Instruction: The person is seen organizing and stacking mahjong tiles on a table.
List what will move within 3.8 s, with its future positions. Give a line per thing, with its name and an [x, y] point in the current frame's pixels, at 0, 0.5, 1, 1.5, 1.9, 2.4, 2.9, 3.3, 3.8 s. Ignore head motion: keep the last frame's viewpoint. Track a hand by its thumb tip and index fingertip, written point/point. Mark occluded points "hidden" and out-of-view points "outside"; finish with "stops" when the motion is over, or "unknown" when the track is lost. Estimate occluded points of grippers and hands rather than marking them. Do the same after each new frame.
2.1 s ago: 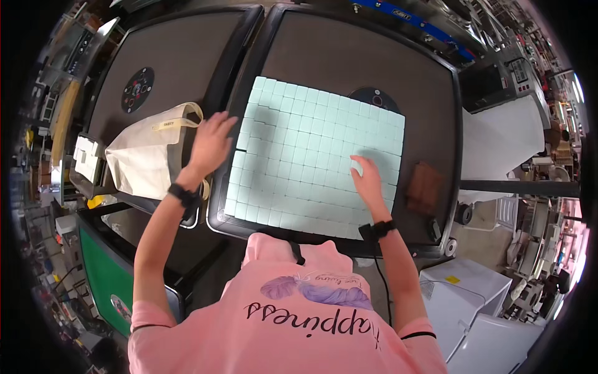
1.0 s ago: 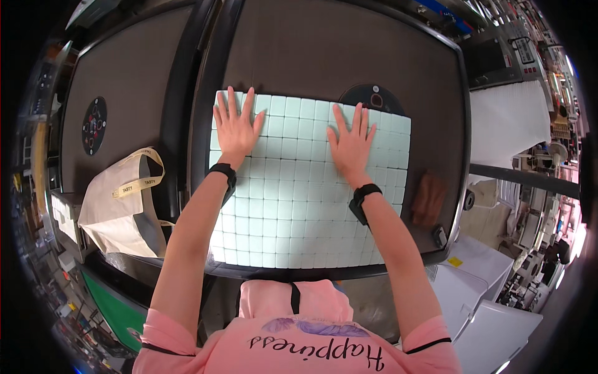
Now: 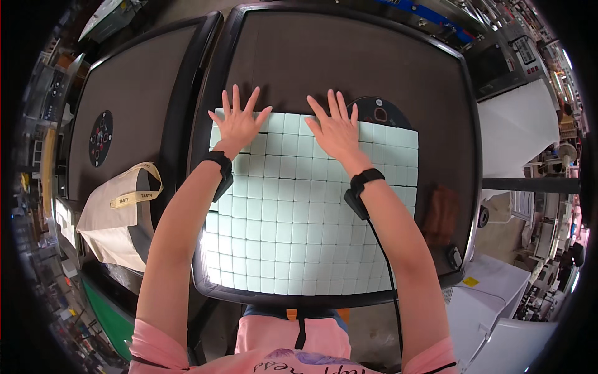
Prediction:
long row of mint mahjong tiles: [285, 123] [288, 113] stops
short row of mint mahjong tiles: [389, 136] [389, 136] [389, 136] [386, 117] stops
left hand: [268, 111]/[256, 89] [272, 102]/[257, 80] [357, 159]/[360, 126] [383, 147]/[378, 117] [304, 174]/[305, 146] [254, 159]/[245, 131] [234, 143]/[239, 120] [237, 150]/[249, 123] [237, 149]/[247, 123]

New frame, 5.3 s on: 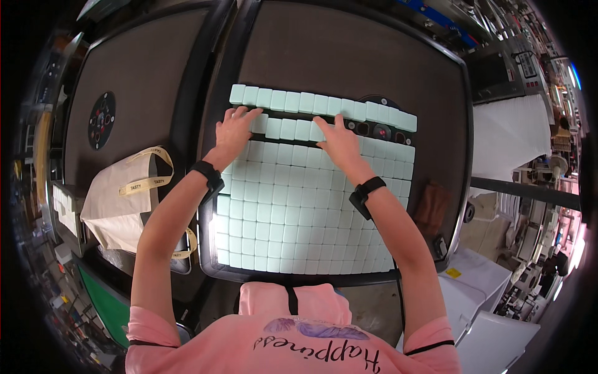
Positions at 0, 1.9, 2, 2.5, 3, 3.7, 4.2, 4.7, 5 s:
row of mint mahjong tiles: [288, 129] [288, 91] [288, 91] [286, 92] [287, 95] [281, 94] stops
left hand: [247, 131]/[258, 110] [277, 118]/[289, 93] [277, 118]/[289, 93] [285, 102]/[294, 78] [286, 109]/[291, 84] [242, 109]/[260, 68] [324, 156]/[334, 137] [346, 153]/[354, 132] [346, 152]/[360, 133]
right hand: [321, 145]/[316, 119] [304, 112]/[300, 96] [305, 110]/[300, 95] [308, 99]/[307, 77] [306, 111]/[310, 88] [342, 124]/[343, 89] [399, 162]/[414, 147] [405, 162]/[415, 142] [408, 161]/[405, 139]

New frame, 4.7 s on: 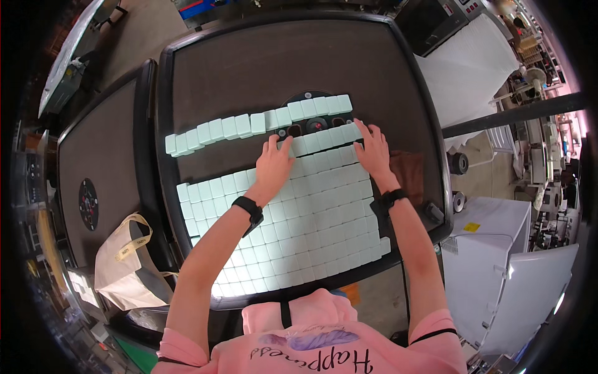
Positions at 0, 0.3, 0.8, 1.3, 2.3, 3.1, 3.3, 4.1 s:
short row of mint mahjong tiles: [325, 139] [331, 138] [334, 134] [332, 124] [304, 108] stops
row of mint mahjong tiles: [229, 184] [229, 184] [229, 184] [229, 184] [229, 184] [232, 176] [230, 165] [232, 158]
left hand: [291, 159]/[289, 137] [294, 157]/[300, 134] [312, 150]/[317, 126] [311, 143]/[313, 122] [262, 137]/[267, 116] [220, 195]/[209, 171] [217, 182]/[206, 159] [208, 178]/[206, 153]
right hand: [357, 143]/[359, 119] [361, 140]/[349, 120] [354, 143]/[345, 121] [349, 137]/[346, 114] [332, 115]/[328, 84] [244, 196]/[240, 166] unknown

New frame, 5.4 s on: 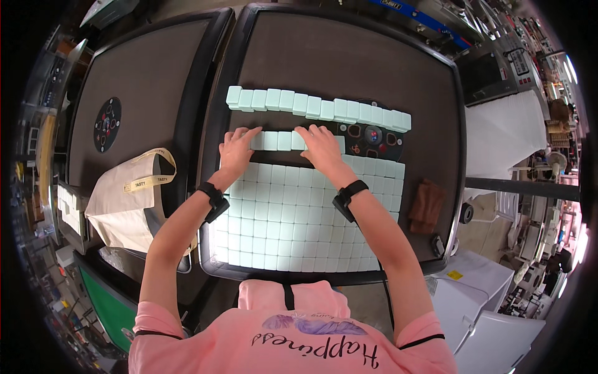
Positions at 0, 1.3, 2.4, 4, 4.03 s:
row of mint mahjong tiles: [279, 140] [276, 92] [260, 93] stops
mahjong tile with dot pattern: hidden [286, 137] [293, 141] [333, 144] [332, 143]
left hand: [247, 153]/[257, 127] [244, 102]/[261, 78] [266, 144]/[267, 126] [319, 154]/[327, 134] [321, 152]/[328, 132]
right hand: [305, 152]/[299, 128] [298, 105]/[298, 80] [292, 144]/[293, 132] [335, 154]/[337, 133] [336, 151]/[339, 131]

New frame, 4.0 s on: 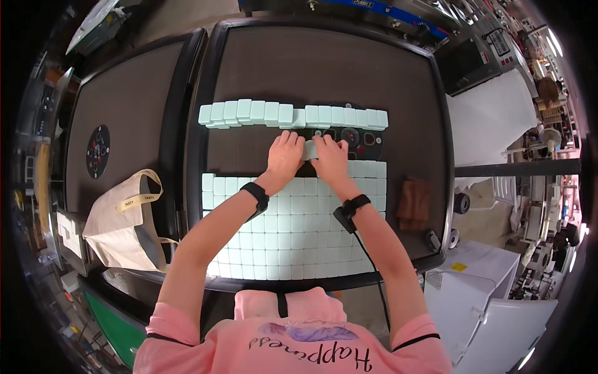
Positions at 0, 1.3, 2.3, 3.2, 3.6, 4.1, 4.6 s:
short row of mint mahjong tiles: [353, 169] [354, 154] [365, 119] [352, 113] stops
row of mint mahjong tiles: [257, 186] [257, 186] [257, 186] [257, 186] [257, 186] [258, 177] [255, 147]
left hand: [299, 160]/[304, 139] [343, 181]/[345, 157] [342, 129]/[357, 108] [324, 140]/[339, 117] [239, 199]/[238, 176] [249, 198]/[235, 168] [250, 162]/[238, 135]
right hand: [315, 157]/[315, 137] [362, 172]/[373, 155] [373, 135]/[378, 113] [367, 129]/[374, 102] [274, 208]/[271, 186] [265, 209]/[266, 183] [263, 175]/[267, 150]

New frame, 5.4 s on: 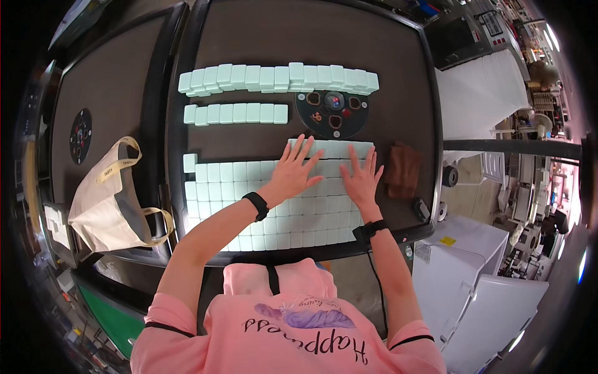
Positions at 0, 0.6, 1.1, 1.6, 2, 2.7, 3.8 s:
short row of mint mahjong tiles: [332, 150] [332, 112] stops
row of mint mahjong tiles: [240, 171] [240, 171] [240, 171] [240, 171] [236, 151] [236, 149] [232, 109]
left hand: [321, 178]/[323, 150] [322, 141]/[324, 111] [264, 167]/[260, 139] [220, 188]/[208, 161] [234, 175]/[222, 146] [209, 160]/[217, 131] [241, 142]/[250, 123]
right hand: [342, 167]/[351, 147] [340, 129]/[352, 109] [291, 144]/[296, 122] [246, 186]/[242, 165] [242, 178]/[242, 154] [259, 161]/[252, 134] [288, 131]/[291, 105]

